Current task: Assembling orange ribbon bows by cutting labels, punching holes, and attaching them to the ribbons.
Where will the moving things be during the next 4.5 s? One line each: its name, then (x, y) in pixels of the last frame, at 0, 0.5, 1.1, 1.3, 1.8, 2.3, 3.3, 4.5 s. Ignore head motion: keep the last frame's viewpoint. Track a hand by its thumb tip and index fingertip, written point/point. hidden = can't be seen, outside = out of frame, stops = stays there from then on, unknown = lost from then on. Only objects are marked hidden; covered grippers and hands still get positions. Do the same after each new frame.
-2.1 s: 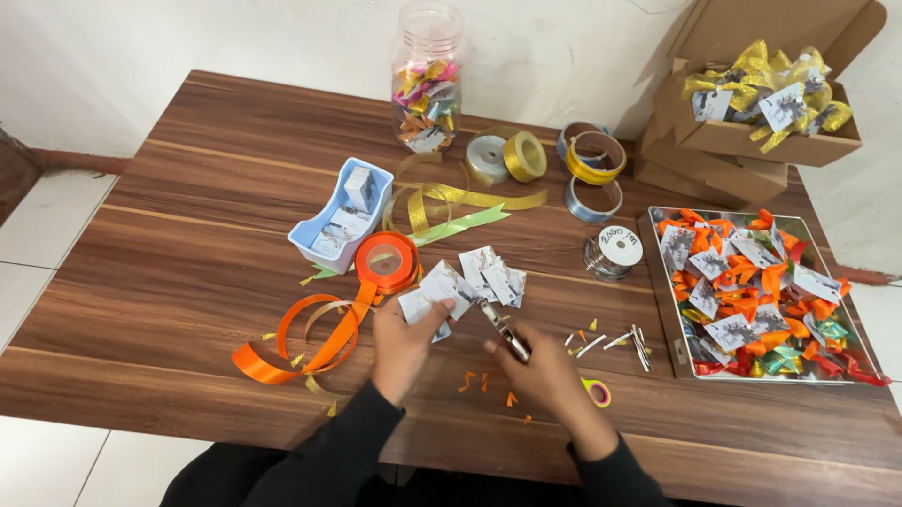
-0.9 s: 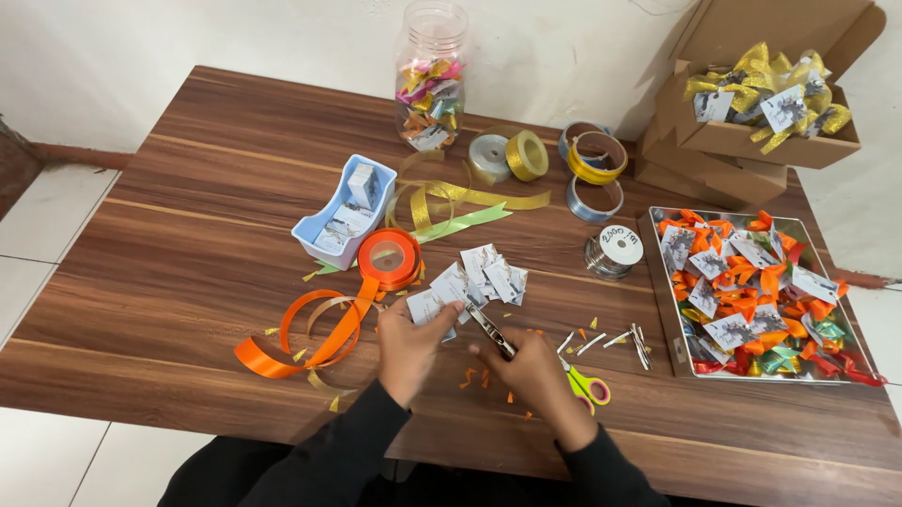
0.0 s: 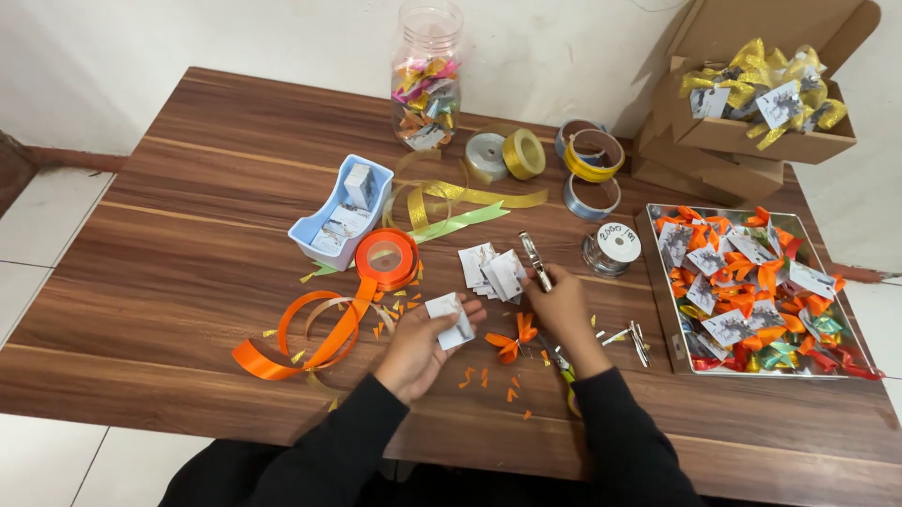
metal hole punch: (536, 263) (496, 293) (496, 334) (490, 332) (489, 329) (519, 320) (525, 276) (490, 326)
small stack of printed labels: (450, 320) (452, 313) (439, 298) (438, 298) (439, 299) (433, 294) (453, 299) (450, 287)
left hand: (460, 317)/(465, 299) (471, 301)/(464, 296) (455, 294)/(447, 292) (446, 299)/(446, 291) (456, 299)/(448, 294) (447, 288)/(438, 286) (453, 300)/(455, 300) (460, 302)/(458, 304)
right hand: (521, 284)/(527, 277) (477, 317)/(484, 304) (484, 352)/(495, 355) (477, 347)/(493, 358) (469, 342)/(493, 360) (491, 342)/(500, 335) (508, 289)/(515, 280) (480, 346)/(497, 351)

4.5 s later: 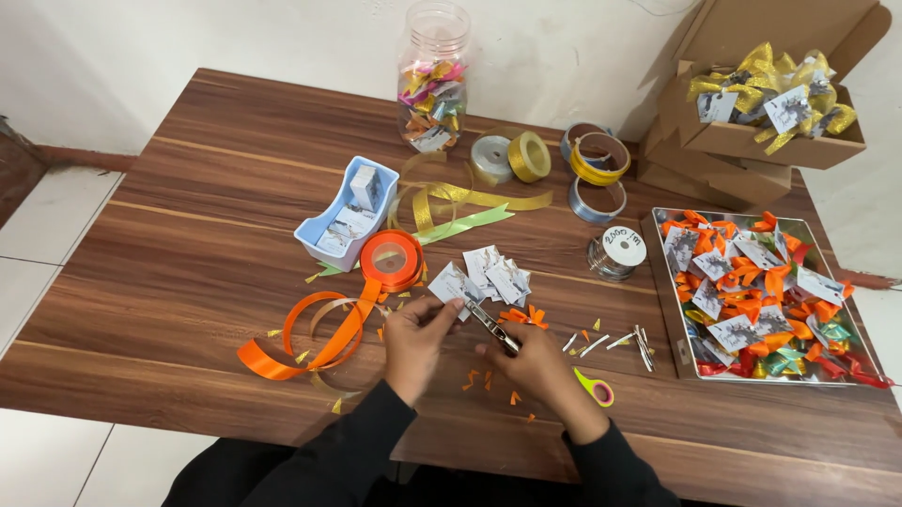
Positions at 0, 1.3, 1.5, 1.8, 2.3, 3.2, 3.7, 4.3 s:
metal hole punch: (493, 328) (541, 255) (544, 258) (568, 286) (570, 289) (591, 301) stops
orange ribbon bow: (524, 317) (524, 317) (524, 317) (524, 317) (524, 317) (503, 315) (471, 316) (468, 311)
small stack of printed labels: (454, 289) (514, 271) stops
left hand: (464, 303)/(461, 306) (474, 318)/(478, 308) (475, 324)/(480, 312) (482, 328)/(484, 314) (477, 328)/(481, 312) (485, 340)/(478, 314) (475, 319)/(448, 291) (475, 316)/(446, 283)
right hand: (483, 348)/(500, 353) (524, 282)/(525, 272) (524, 279)/(536, 271) (560, 291)/(581, 296) (563, 301)/(579, 290) (506, 331)/(512, 307) (508, 303)/(516, 286) (518, 289)/(524, 274)

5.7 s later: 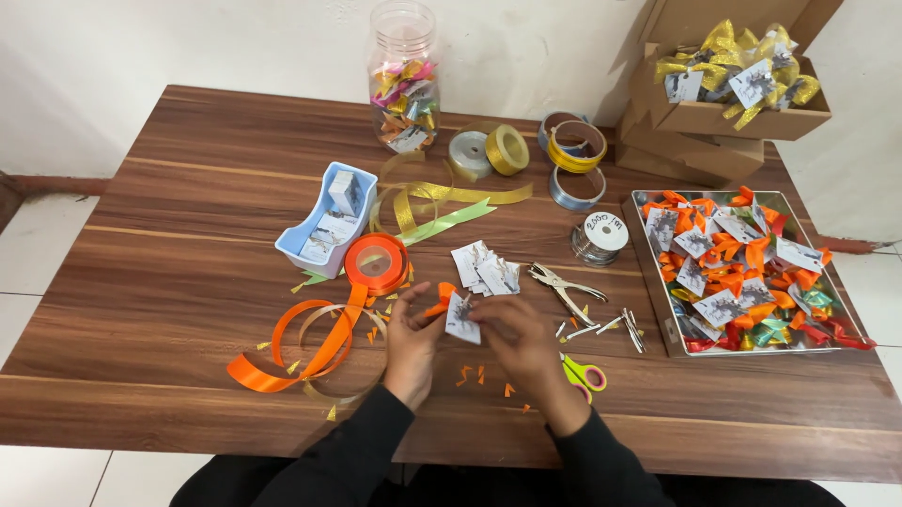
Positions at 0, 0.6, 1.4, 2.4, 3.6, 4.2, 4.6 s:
orange ribbon bow: (441, 300) (465, 310) (474, 307) (473, 312) (468, 314) stops
white printed label: (464, 320) (462, 343) (463, 331) (462, 339) (459, 330) (451, 337) (452, 337)
left hand: (456, 312)/(428, 284) (478, 329)/(456, 288) (480, 331)/(458, 293) (474, 322)/(450, 296) (483, 334)/(444, 284) (483, 330)/(429, 276) (481, 331)/(430, 275)
right hand: (480, 324)/(468, 316) (473, 333)/(476, 316) (488, 317)/(487, 310) (480, 347)/(490, 316) (489, 324)/(488, 311) (487, 314)/(486, 314) (482, 317)/(486, 309)

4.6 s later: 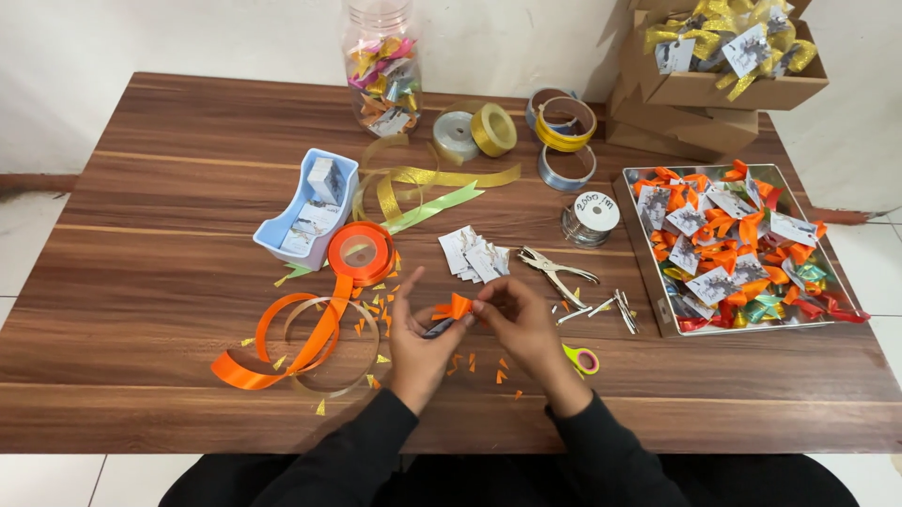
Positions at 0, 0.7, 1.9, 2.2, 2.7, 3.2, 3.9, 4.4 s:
orange ribbon bow: (455, 308) (457, 299) (466, 296) (468, 299) (468, 302) (470, 307) (500, 316) (509, 314)
white printed label: (440, 327) (439, 316) (437, 314) (437, 313) (436, 312) (437, 309) (467, 320) (473, 315)
left hand: (470, 319)/(415, 264) (467, 318)/(409, 267) (469, 318)/(417, 254) (463, 318)/(416, 251) (463, 318)/(411, 258) (463, 325)/(416, 261) (484, 332)/(450, 273) (497, 330)/(455, 267)
right hand: (471, 305)/(475, 297) (473, 310)/(472, 304) (469, 318)/(473, 306) (462, 318)/(465, 303) (463, 321)/(460, 304) (465, 327)/(459, 313) (492, 338)/(481, 329) (497, 334)/(490, 335)

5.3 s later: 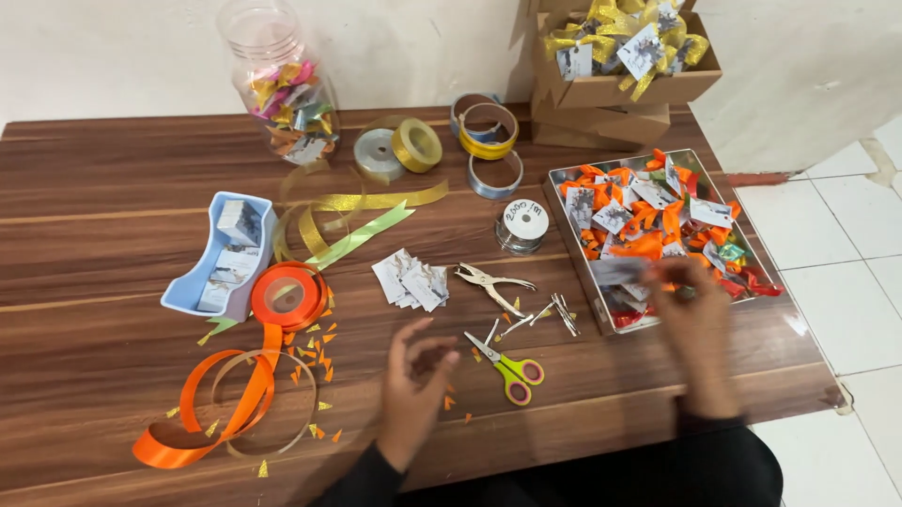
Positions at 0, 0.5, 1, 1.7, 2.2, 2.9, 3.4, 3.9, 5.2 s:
orange ribbon bow: (674, 286) (719, 282) stops
white printed label: (620, 272) (694, 289) stops
left hand: (454, 357)/(430, 326) (443, 375)/(426, 347) (435, 371)/(421, 345) (433, 369)/(418, 344) (433, 369)/(418, 343) (434, 369)/(420, 344) (440, 375)/(433, 355) (251, 279)/(251, 265) (241, 410)/(233, 406)
right hand: (642, 275)/(654, 274) (727, 281)/(715, 278) (699, 271)/(713, 260) (638, 312)/(644, 302) (541, 355)/(546, 347) (536, 356)/(543, 341) (535, 358)/(540, 342) (536, 357)/(543, 338) (540, 350)/(548, 335)

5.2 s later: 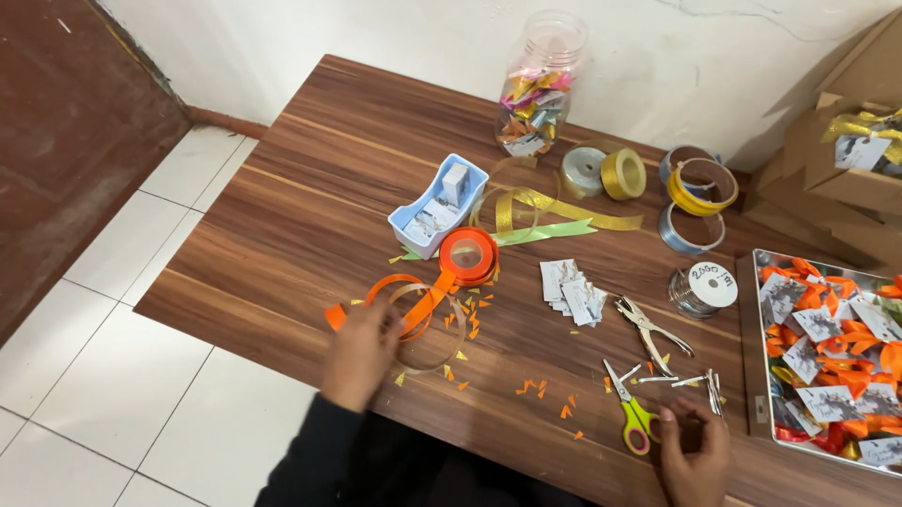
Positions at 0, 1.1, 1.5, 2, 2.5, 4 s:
gold ribbon strip: (421, 327) (562, 362) (585, 346) (588, 281) (587, 233) (559, 308)
left hand: (399, 325)/(395, 320) (532, 412)/(524, 408) (495, 383)/(497, 375) (467, 334)/(469, 328) (422, 330)/(422, 314) (511, 322)/(520, 317)
right hand: (669, 413)/(682, 403) (541, 372)/(532, 365) (638, 320)/(635, 316) (669, 256)/(665, 245) (638, 229)/(642, 229) (623, 345)/(621, 328)

